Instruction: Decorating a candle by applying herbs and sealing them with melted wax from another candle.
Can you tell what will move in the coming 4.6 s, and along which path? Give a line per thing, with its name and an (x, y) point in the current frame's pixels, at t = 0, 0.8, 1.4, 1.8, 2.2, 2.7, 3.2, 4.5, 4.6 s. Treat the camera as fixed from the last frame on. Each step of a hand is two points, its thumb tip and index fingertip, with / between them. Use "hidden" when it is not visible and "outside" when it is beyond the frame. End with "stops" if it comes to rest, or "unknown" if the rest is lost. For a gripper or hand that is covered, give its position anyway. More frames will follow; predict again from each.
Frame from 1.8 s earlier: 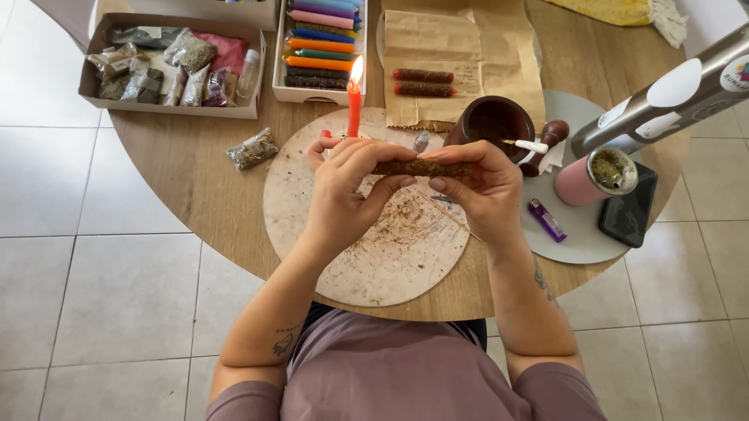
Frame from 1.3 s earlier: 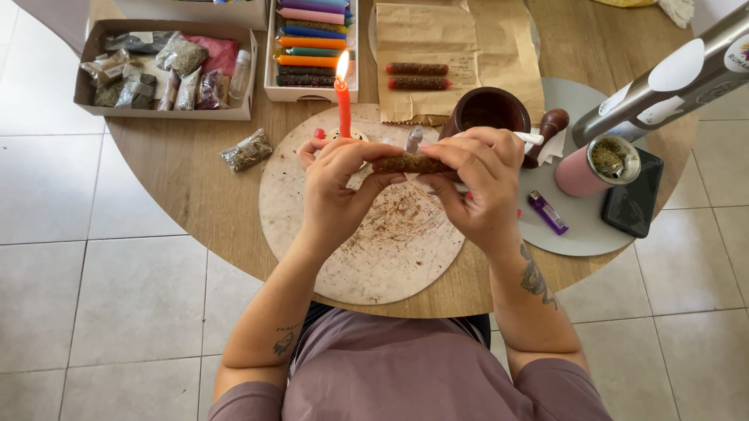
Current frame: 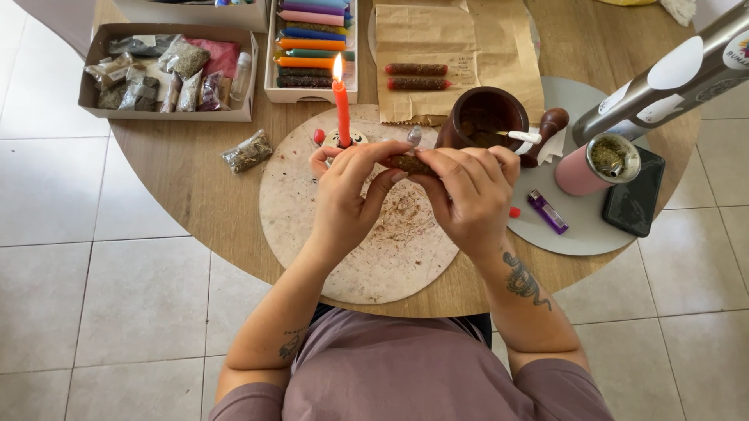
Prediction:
herb-coated red candle: (415, 165) (414, 168) (413, 173) (416, 173) (410, 168) (407, 170) (406, 170) (400, 178) (400, 177)
left hand: (405, 168)/(408, 144) (406, 180)/(401, 150) (400, 179)/(396, 161) (399, 177)/(400, 159) (399, 171)/(398, 153) (397, 171)/(398, 153) (400, 178)/(397, 158) (400, 186)/(396, 167) (403, 187)/(397, 163)
right hand: (412, 172)/(420, 151) (408, 170)/(413, 156) (402, 176)/(408, 164) (399, 179)/(411, 161) (406, 170)/(415, 163) (410, 173)/(416, 161) (404, 176)/(410, 158) (406, 183)/(405, 166) (406, 183)/(405, 166)

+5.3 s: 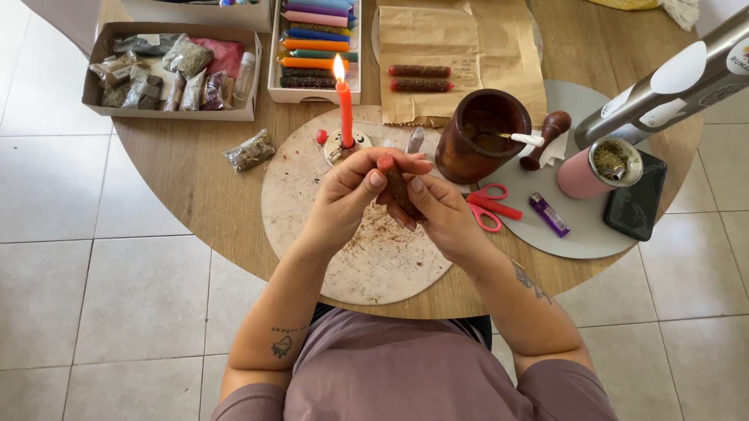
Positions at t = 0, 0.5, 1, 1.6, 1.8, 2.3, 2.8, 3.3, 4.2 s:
herb-coated red candle: (399, 187) (395, 182) (385, 172) (383, 173) (385, 171) (391, 163) (405, 178) (382, 183) (384, 214)
left hand: (381, 167)/(407, 160) (383, 163)/(408, 155) (373, 157)/(406, 158) (366, 148)/(397, 156) (367, 149)/(397, 151) (367, 155)/(378, 121) (378, 188)/(365, 165) (369, 190)/(364, 180) (380, 250)/(360, 207)
right hand: (413, 174)/(384, 188) (412, 172)/(386, 188) (391, 193)/(390, 173) (390, 196)/(391, 178) (390, 198)/(394, 179) (393, 189)/(406, 161) (413, 185)/(426, 165) (391, 187)/(397, 166) (404, 236)/(408, 202)

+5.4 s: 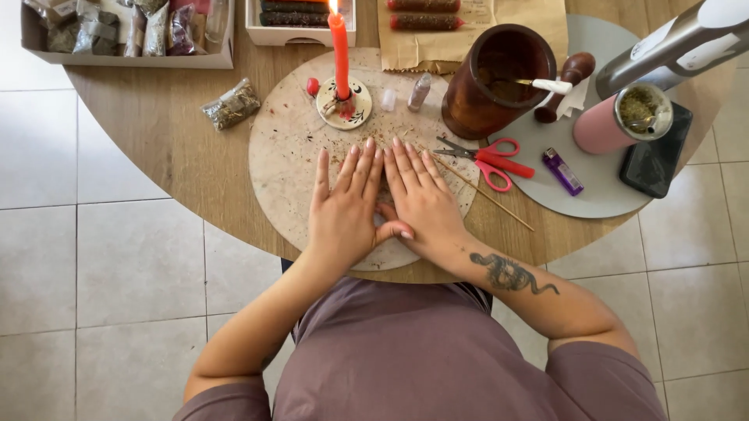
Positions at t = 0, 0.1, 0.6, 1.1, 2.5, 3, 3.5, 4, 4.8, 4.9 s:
herb-coated red candle: hidden hidden (381, 166) (403, 130) (404, 164) (418, 185) (418, 189) (385, 173) stops
left hand: (418, 242)/(382, 154) (412, 227)/(382, 152) (364, 177)/(371, 164) (399, 153)/(408, 125) (383, 166)/(378, 126) (383, 198)/(372, 162) (388, 204)/(374, 170) (356, 185)/(347, 167) (367, 191)/(354, 166) (367, 191)/(354, 166)
right hand: (375, 209)/(386, 154) (378, 204)/(385, 151) (486, 145)/(490, 124) (406, 182)/(401, 162) (442, 199)/(455, 169) (467, 200)/(476, 175) (450, 201)/(467, 178) (413, 176)/(418, 158) (417, 183)/(425, 164) (416, 183)/(425, 158)

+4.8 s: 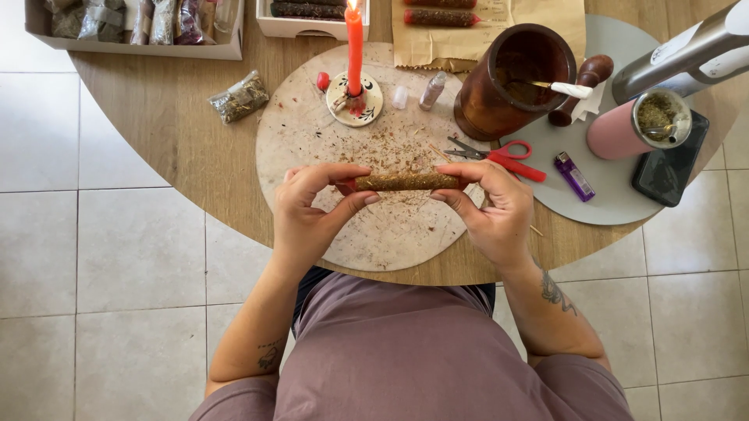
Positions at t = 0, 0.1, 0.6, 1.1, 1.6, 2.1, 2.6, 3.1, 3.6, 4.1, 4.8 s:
herb-coated red candle: (403, 182) (402, 181) (406, 185) (409, 187) (407, 188) (411, 186) (409, 189) (291, 152) (358, 151) (335, 152) (370, 173)
short plain red candle: (518, 167) (518, 167) (518, 167) (518, 167) (518, 167) (518, 167) (518, 167) (518, 167) (518, 167) (509, 159) (495, 163)
left hand: (379, 194)/(367, 168) (379, 194)/(367, 168) (376, 195)/(366, 167) (377, 196)/(367, 168) (381, 200)/(371, 172) (386, 192)/(376, 166) (393, 199)/(381, 170) (303, 163)/(271, 133) (333, 169)/(325, 151) (315, 169)/(297, 149) (364, 186)/(350, 164)
right hand: (431, 188)/(441, 168) (430, 188)/(441, 163) (438, 188)/(446, 170) (442, 188)/(451, 171) (438, 188)/(445, 169) (435, 192)/(446, 164) (431, 194)/(442, 168) (572, 149)/(547, 150) (557, 79)/(570, 70) (508, 173)/(520, 158) (486, 177)/(498, 164)

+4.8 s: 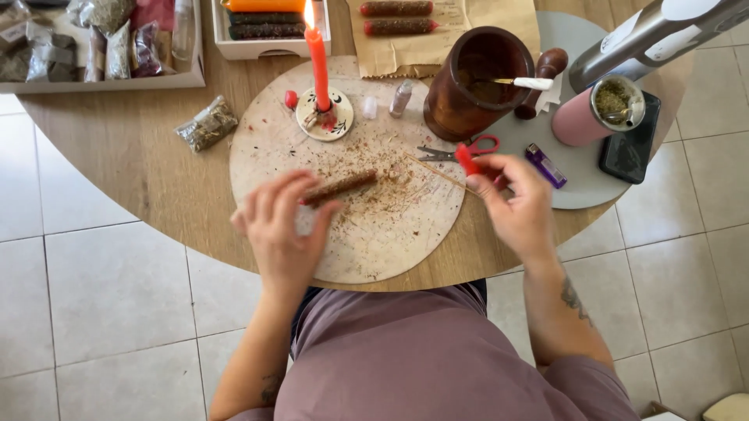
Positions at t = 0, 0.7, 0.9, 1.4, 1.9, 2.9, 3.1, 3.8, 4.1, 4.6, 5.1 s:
herb-coated red candle: (339, 187) (339, 187) (339, 187) (339, 187) (339, 187) (339, 187) (339, 187) (313, 200) (306, 202) (312, 197) (312, 185)
short plain red candle: (468, 163) (384, 189) (320, 171) (291, 170) (398, 176) (401, 166) (397, 172) (350, 51) (331, 52) (348, 48) (377, 75)
red-handled scissors: (453, 156) (462, 158) (466, 159) (470, 159) (470, 177) (480, 152) (473, 153) hidden hidden (402, 155) (402, 155)
left hand: (344, 200)/(327, 181) (390, 194)/(389, 170) (325, 174)/(321, 151) (299, 182)/(293, 153) (419, 173)/(424, 153) (430, 172)/(427, 143) (425, 177)/(417, 153) (302, 218)/(283, 194) (299, 212)/(291, 197) (300, 207)/(293, 197) (303, 192)/(303, 180)
right hand: (462, 177)/(472, 163) (490, 169)/(487, 150) (486, 168)/(481, 149) (493, 168)/(484, 150) (462, 212)/(465, 171) (490, 175)/(488, 143) (488, 166)/(480, 148) (346, 57)/(352, 34) (333, 56)/(335, 35) (343, 54)/(351, 29) (370, 86)/(384, 53)

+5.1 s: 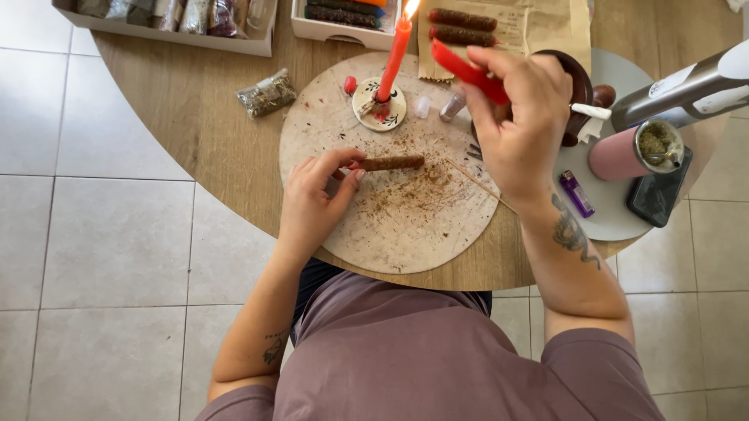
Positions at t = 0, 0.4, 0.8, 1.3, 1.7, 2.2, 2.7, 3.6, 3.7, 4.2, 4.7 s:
short plain red candle: (469, 72) (444, 147) (433, 150) (431, 149) (430, 148) (430, 147) (430, 147) (421, 146) (420, 146) (415, 145) (412, 145)
right hand: (454, 82)/(478, 54) (449, 147)/(450, 136) (439, 149)/(442, 138) (441, 148)/(440, 136) (438, 147)/(438, 136) (439, 146)/(440, 135) (438, 146)/(438, 135) (434, 142)/(428, 133) (435, 140)/(427, 133) (429, 140)/(423, 133) (428, 144)/(420, 132)

